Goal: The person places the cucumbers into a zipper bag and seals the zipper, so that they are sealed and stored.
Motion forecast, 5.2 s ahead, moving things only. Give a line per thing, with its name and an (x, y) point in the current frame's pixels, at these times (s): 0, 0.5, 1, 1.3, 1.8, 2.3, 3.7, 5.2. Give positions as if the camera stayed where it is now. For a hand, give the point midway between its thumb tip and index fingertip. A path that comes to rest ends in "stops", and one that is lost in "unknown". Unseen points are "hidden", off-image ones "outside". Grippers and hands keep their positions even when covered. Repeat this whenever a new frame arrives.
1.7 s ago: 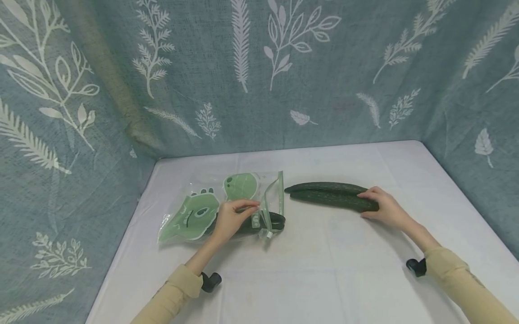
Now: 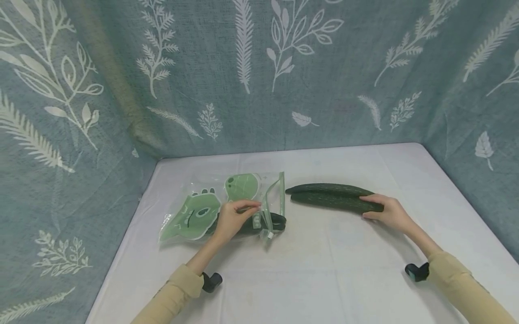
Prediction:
straight dark green cucumber: (337, 201) (338, 198) (337, 198) (334, 200) (325, 201) (312, 202) (286, 203) (252, 204)
right hand: (348, 204) (351, 202) (350, 200) (347, 201) (338, 201) (325, 201) (301, 202) (267, 201)

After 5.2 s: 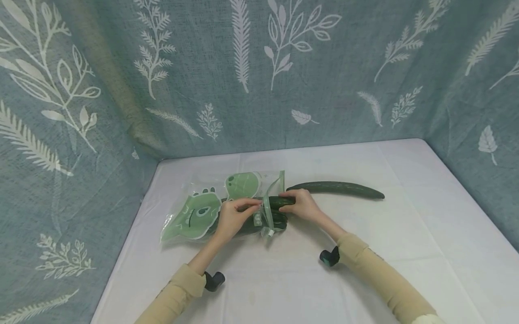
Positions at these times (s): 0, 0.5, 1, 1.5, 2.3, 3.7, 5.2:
straight dark green cucumber: (253, 203) (244, 203) (243, 203) (243, 205) (243, 205) (247, 204) (247, 204)
right hand: (268, 200) (258, 200) (254, 200) (255, 203) (255, 202) (274, 193) (327, 178)

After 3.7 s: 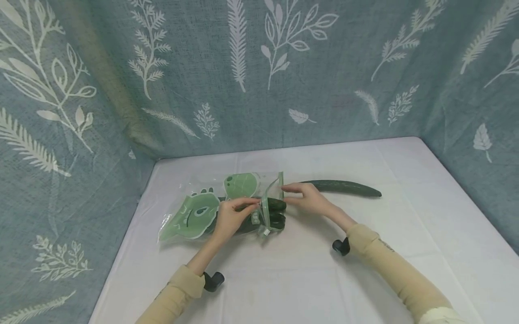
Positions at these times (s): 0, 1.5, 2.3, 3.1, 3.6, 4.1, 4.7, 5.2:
right hand: (272, 192) (324, 177) (341, 181) (338, 186) stops

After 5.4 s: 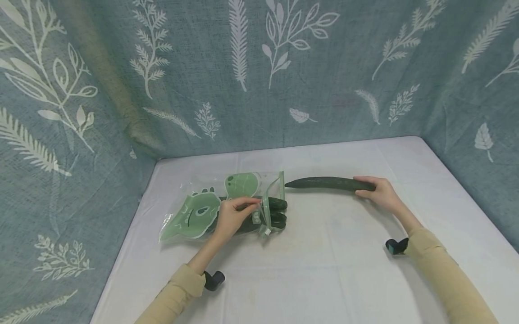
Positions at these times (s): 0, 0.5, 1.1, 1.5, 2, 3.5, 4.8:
curved dark green cucumber: (332, 183) (334, 179) (335, 179) (325, 183) (308, 188) (263, 191) (246, 192)
right hand: (342, 184) (345, 182) (347, 180) (337, 184) (320, 187) (279, 190) (263, 190)

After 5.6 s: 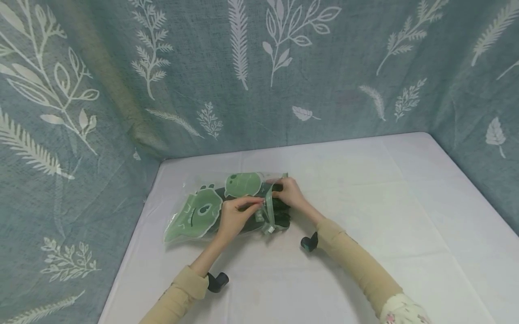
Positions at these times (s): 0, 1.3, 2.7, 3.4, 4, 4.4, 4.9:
clear zipper bag with green dinosaur print: (229, 206) (229, 207) (231, 207) (232, 203) (251, 182) (254, 171) (263, 166)
left hand: (252, 201) (259, 204) (270, 242) (255, 220) (208, 173) (183, 144) (185, 126)
right hand: (259, 187) (271, 183) (274, 175) (277, 178) (287, 151) (303, 128) (316, 112)

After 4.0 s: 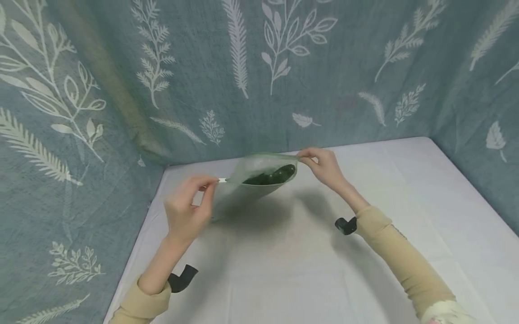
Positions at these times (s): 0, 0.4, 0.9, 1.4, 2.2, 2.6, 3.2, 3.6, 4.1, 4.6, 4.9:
clear zipper bag with green dinosaur print: (251, 189) (254, 178) (262, 173) (265, 174) (260, 173) (255, 185) (256, 180) (260, 181) (257, 182) (252, 183) (251, 182)
left hand: (208, 180) (184, 153) (186, 135) (192, 134) (200, 136) (205, 132) (207, 131) (201, 132) (197, 133) (186, 135) (182, 135)
right hand: (287, 158) (301, 135) (314, 120) (314, 115) (199, 142) (206, 135) (210, 134) (224, 135) (233, 138) (252, 138) (263, 139)

